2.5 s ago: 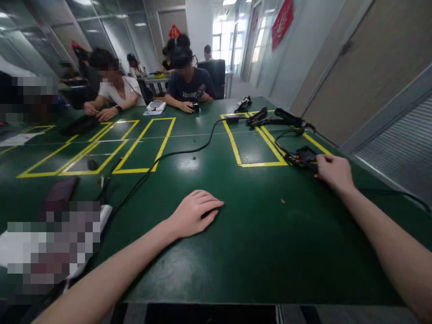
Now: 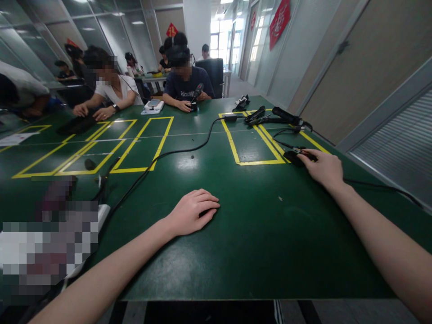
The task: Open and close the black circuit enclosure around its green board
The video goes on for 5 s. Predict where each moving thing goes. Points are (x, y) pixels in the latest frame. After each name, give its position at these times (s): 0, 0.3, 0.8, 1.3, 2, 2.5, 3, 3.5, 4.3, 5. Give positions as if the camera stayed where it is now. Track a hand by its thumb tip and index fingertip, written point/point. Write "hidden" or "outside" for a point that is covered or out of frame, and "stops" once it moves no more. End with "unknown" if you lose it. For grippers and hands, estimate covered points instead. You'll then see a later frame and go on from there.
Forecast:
green circuit board with power cord: (296, 156) (296, 157) (231, 213) (231, 206) (229, 204) (228, 203) (229, 201) (227, 199) (225, 200) (224, 198)
black enclosure base half: (285, 159) (284, 160) (230, 223) (237, 219) (237, 219) (236, 217) (233, 217) (229, 217) (228, 217) (228, 211)
black enclosure lid half: hidden hidden (223, 199) (225, 197) (225, 188) (225, 188) (225, 188) (225, 188) (225, 188) (220, 184)
left hand: (216, 210)/(221, 210) (216, 209)/(221, 210) (223, 223)/(223, 208) (224, 223)/(224, 203) (225, 225)/(227, 190) (223, 214)/(226, 191) (220, 221)/(223, 192) (215, 225)/(219, 195) (213, 209)/(217, 198) (211, 200)/(214, 196)

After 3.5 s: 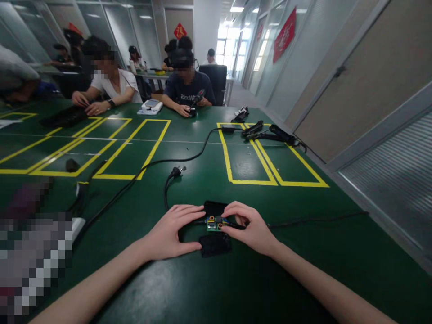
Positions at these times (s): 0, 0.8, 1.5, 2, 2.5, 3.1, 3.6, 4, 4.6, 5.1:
green circuit board with power cord: (216, 223) (213, 224) (213, 220) (217, 228) (214, 236) stops
black enclosure lid half: (216, 208) (216, 208) (211, 203) (205, 202) (205, 202) (205, 202) (205, 202) (210, 203) (215, 212) (218, 218)
left hand: (201, 247)/(208, 214) (201, 230)/(207, 217) (199, 218)/(204, 213) (197, 224)/(200, 223) (206, 245)/(206, 226) (203, 232)/(206, 233) (201, 236)/(204, 231) (208, 250)/(210, 205) (208, 254)/(212, 217) (206, 250)/(217, 212)
right hand: (221, 227)/(221, 222) (220, 233)/(215, 217) (218, 223)/(215, 210) (235, 218)/(244, 233) (230, 228)/(245, 240) (228, 229)/(235, 240) (227, 231)/(233, 239) (228, 224)/(224, 208) (229, 222)/(222, 222) (227, 222)/(228, 210)

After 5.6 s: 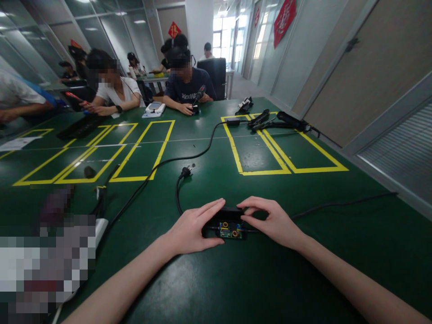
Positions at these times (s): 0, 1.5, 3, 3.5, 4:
black enclosure lid half: (230, 214) (231, 227) (232, 229) (228, 226) (230, 223)
left hand: (220, 242)/(226, 200) (222, 236)/(225, 231) (233, 242)/(223, 229) (228, 231)/(224, 229) (228, 232)/(222, 227)
right hand: (242, 216)/(236, 211) (238, 223)/(248, 229) (233, 239)/(228, 226) (238, 241)/(226, 226) (241, 230)/(230, 222)

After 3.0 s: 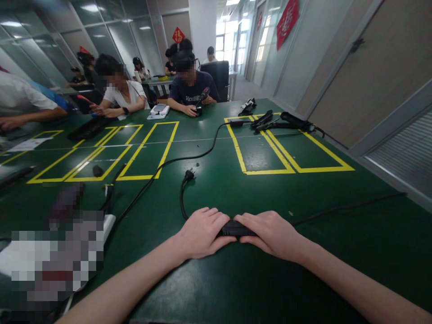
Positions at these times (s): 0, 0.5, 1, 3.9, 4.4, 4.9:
black enclosure base half: (236, 234) (233, 232) (234, 229) (320, 170) (326, 173) (323, 172)
black enclosure lid half: (236, 227) (232, 224) (234, 220) (320, 165) (329, 164) hidden
left hand: (238, 239)/(227, 227) (232, 228)/(228, 226) (232, 229)/(226, 225) (228, 240)/(231, 221) stops
right hand: (238, 237)/(232, 224) (242, 238)/(230, 224) (245, 228)/(234, 220) (314, 170)/(319, 163) (334, 166)/(336, 162) (318, 170)/(327, 161)

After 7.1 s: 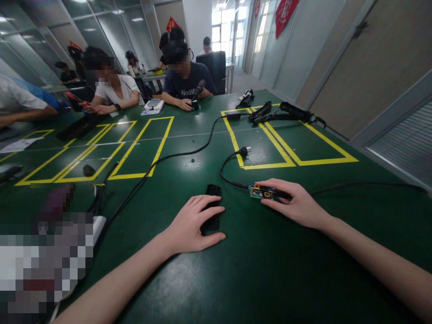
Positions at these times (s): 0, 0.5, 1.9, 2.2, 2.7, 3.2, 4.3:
green circuit board with power cord: (261, 193) (261, 193) (260, 190) (222, 199) (216, 217) (220, 205) (222, 204)
black enclosure base half: (211, 222) (203, 226) (222, 230) stops
left hand: (223, 235)/(226, 210) (204, 224)/(228, 209) (218, 222)/(216, 210) (216, 219)/(209, 210) (219, 224)/(209, 215) (208, 212)/(205, 206) (213, 218)/(215, 193)
right hand: (261, 200)/(252, 186) (262, 199)/(253, 186) (258, 195)/(251, 183) (224, 209)/(215, 195) (228, 218)/(219, 202) (240, 205)/(255, 210) (239, 205)/(254, 212)

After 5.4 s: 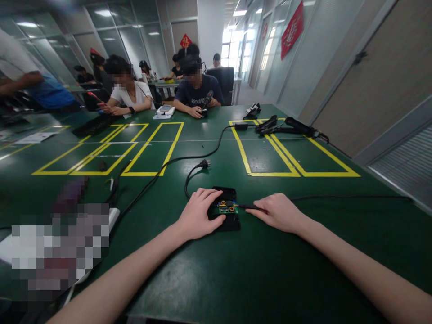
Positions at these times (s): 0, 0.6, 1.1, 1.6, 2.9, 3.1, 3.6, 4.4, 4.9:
green circuit board with power cord: (227, 208) (228, 206) (228, 206) (229, 206) (228, 204) (229, 218) (229, 221) (230, 220) (232, 220)
left hand: (222, 216)/(225, 193) (218, 212)/(223, 198) (222, 213)/(225, 200) (227, 213)/(226, 201) (210, 204)/(211, 205) (209, 216)/(208, 218) (208, 220)/(208, 222) (213, 219)/(212, 223) (218, 212)/(215, 219)
right hand: (246, 209)/(258, 217) (245, 208)/(258, 215) (245, 208)/(259, 216) (244, 207)/(261, 217) (246, 206)/(261, 216) (247, 216)/(263, 223) (249, 208)/(264, 222) (244, 212)/(249, 219) (243, 208)/(246, 215)

